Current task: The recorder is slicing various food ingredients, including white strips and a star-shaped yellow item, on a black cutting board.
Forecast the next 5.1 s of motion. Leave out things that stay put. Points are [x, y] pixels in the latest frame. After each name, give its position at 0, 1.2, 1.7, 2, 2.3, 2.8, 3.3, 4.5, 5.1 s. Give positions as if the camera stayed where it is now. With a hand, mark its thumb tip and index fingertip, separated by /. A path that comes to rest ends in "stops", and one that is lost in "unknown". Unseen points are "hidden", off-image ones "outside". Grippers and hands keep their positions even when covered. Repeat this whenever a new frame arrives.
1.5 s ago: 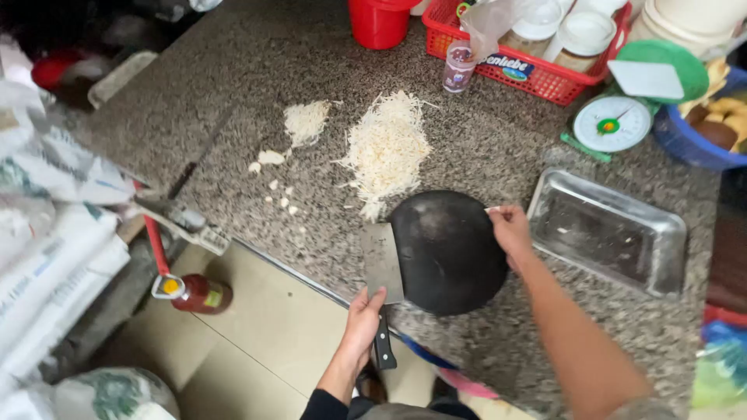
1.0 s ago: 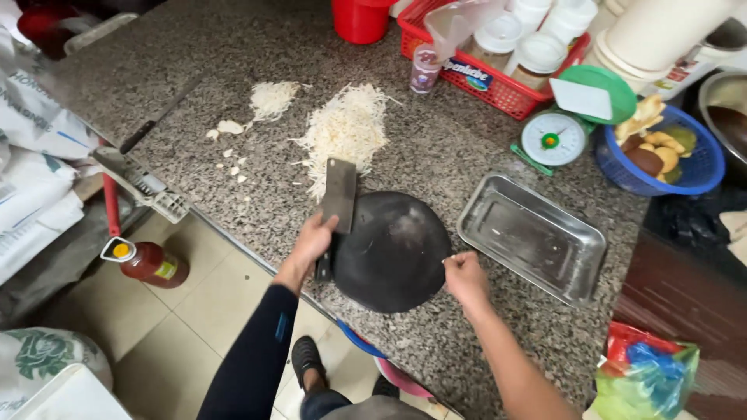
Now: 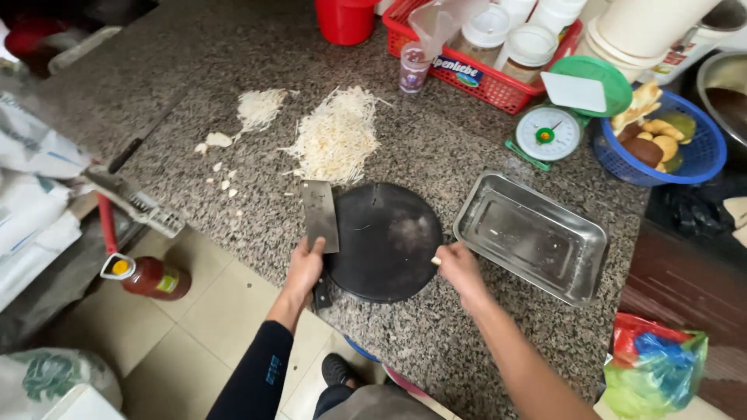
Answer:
steel cleaver with black handle: [320, 228] [314, 217] [322, 226] [345, 226] [350, 224] [353, 222] [360, 213] [358, 221] [362, 214]
white food wedge: [437, 260] [399, 209] [358, 219] [359, 217] [361, 215] hidden hidden hidden hidden
left hand: [321, 238]/[326, 234] [312, 229]/[316, 224] [319, 244]/[313, 245] [336, 254]/[332, 253] [340, 258]/[339, 255] [343, 256]/[342, 253] [349, 246]/[349, 241] [346, 258]/[345, 251] [351, 250]/[349, 241]
right hand: [439, 250]/[438, 255] [397, 210]/[405, 208] [367, 218]/[369, 206] [360, 223]/[363, 210] [359, 220]/[363, 208] [361, 222]/[365, 208] stops

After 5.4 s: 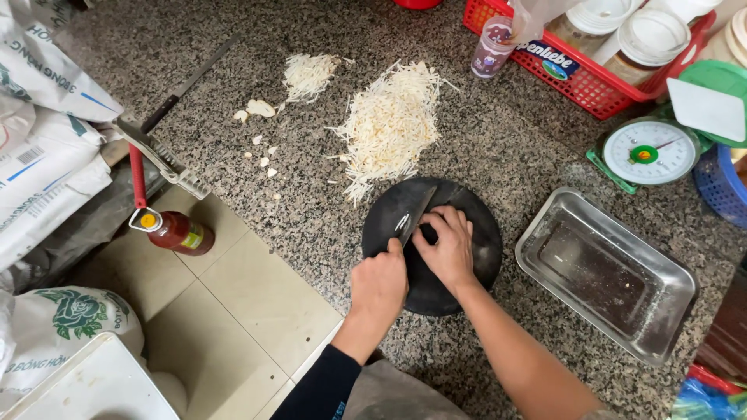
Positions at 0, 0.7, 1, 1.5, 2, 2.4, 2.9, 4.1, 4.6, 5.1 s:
left hand: [392, 263]/[391, 257] [397, 251]/[396, 244] [392, 270]/[392, 264] [401, 255]/[401, 248] [393, 275]/[394, 268] [402, 257]/[402, 246] [395, 272]/[394, 265] [402, 260]/[402, 252] [401, 273]/[400, 267] [402, 274]/[401, 266]

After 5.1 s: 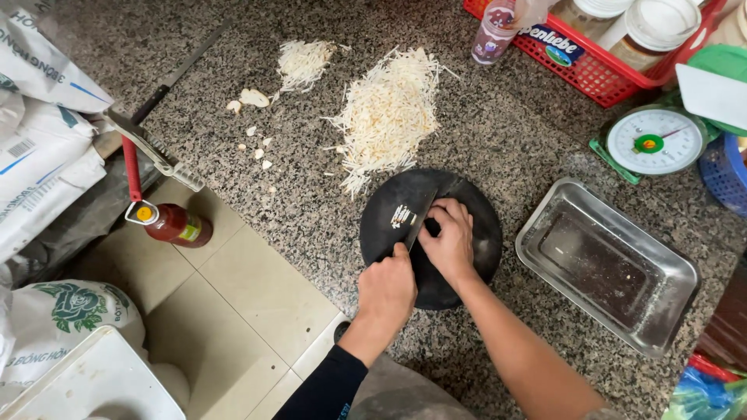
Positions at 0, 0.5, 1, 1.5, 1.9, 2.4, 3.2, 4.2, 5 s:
steel cleaver with black handle: [416, 228] [414, 212] [407, 257] [391, 252] [361, 172] [259, 146] [187, 155] [329, 189] [364, 220]
small white food slice: [233, 106] [233, 106] [233, 106] [233, 106] [233, 106] [233, 106] [240, 124] hidden hidden
large white slice with yellow edge: [254, 98] [254, 98] [254, 98] [254, 98] [254, 98] [254, 98] hidden [438, 193] [473, 225]
left hand: [400, 269]/[399, 261] [396, 258]/[394, 247] [378, 294]/[389, 257] [371, 285]/[380, 249] [337, 204]/[343, 178] [242, 173]/[247, 172] [177, 183]/[187, 184] [311, 220]/[317, 217] [354, 250]/[354, 246]
right hand: [420, 225]/[426, 217] [433, 217]/[431, 210] [472, 198]/[465, 189] [476, 198]/[462, 192] [471, 206]/[459, 202] [379, 161]/[385, 153] [240, 129]/[239, 118] [426, 191]/[430, 187] [409, 217]/[410, 209]

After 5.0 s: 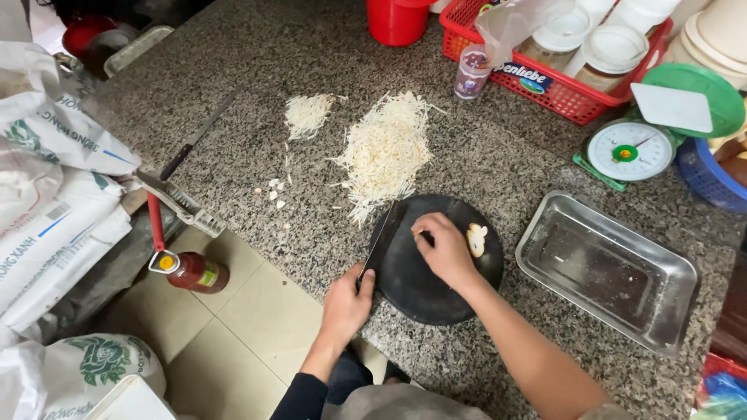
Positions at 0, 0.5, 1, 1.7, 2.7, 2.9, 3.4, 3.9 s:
steel cleaver with black handle: [377, 243] [379, 247] [404, 245] [414, 238] [412, 247] [411, 247] [413, 247] [415, 237]
left hand: [370, 271]/[369, 268] [369, 277]/[367, 269] [393, 279]/[390, 278] [398, 279]/[397, 268] [396, 285]/[394, 282] [396, 284]/[394, 280] [397, 284]/[395, 280] [400, 276]/[398, 270]

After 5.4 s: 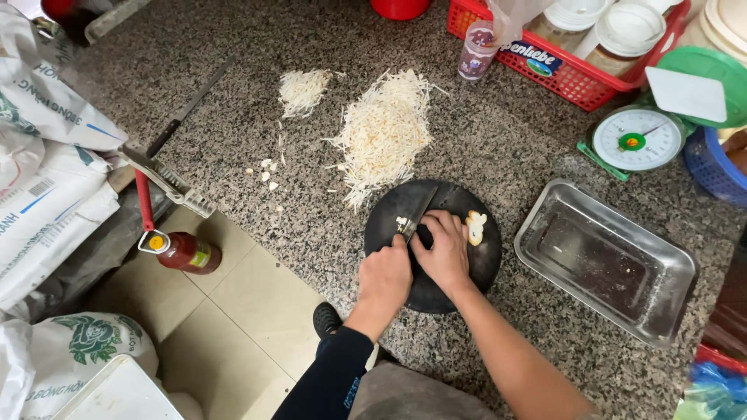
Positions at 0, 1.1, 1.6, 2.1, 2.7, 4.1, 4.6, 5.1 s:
steel cleaver with black handle: [414, 219] [412, 220] [410, 236] [417, 217] [412, 235] [411, 236] [421, 218] [415, 217]
left hand: [398, 259]/[396, 251] [394, 261]/[392, 255] [392, 277]/[392, 270] [403, 250]/[399, 245] [398, 274]/[396, 265] [396, 277]/[394, 271] [406, 261]/[404, 251] [400, 258]/[397, 248]

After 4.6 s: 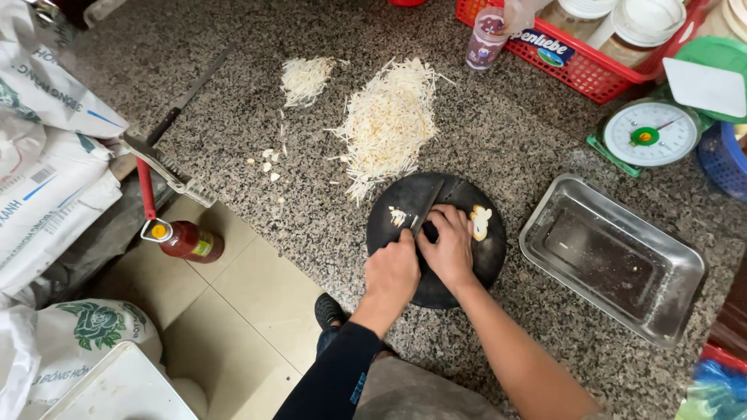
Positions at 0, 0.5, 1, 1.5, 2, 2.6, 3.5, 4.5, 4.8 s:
steel cleaver with black handle: [423, 213] [416, 212] [413, 234] [420, 209] [411, 238] [415, 221] [412, 229] [374, 192] [406, 230]
large white slice with yellow edge: [480, 222] [480, 222] [480, 222] [480, 222] [480, 222] [480, 222] [480, 222] [445, 226] [433, 227]
left hand: [407, 256]/[405, 246] [401, 254]/[398, 243] [398, 275]/[396, 265] [403, 248]/[400, 236] [393, 279]/[392, 268] [398, 260]/[396, 252] [393, 266]/[393, 255] [349, 224]/[351, 204] [391, 259]/[384, 256]
right hand: [419, 232]/[425, 221] [419, 231]/[423, 223] [418, 232]/[425, 220] [419, 232]/[424, 224] [418, 233]/[425, 225] [419, 233]/[424, 226] [421, 231]/[426, 226] [446, 236]/[448, 217] [435, 237]/[435, 220]

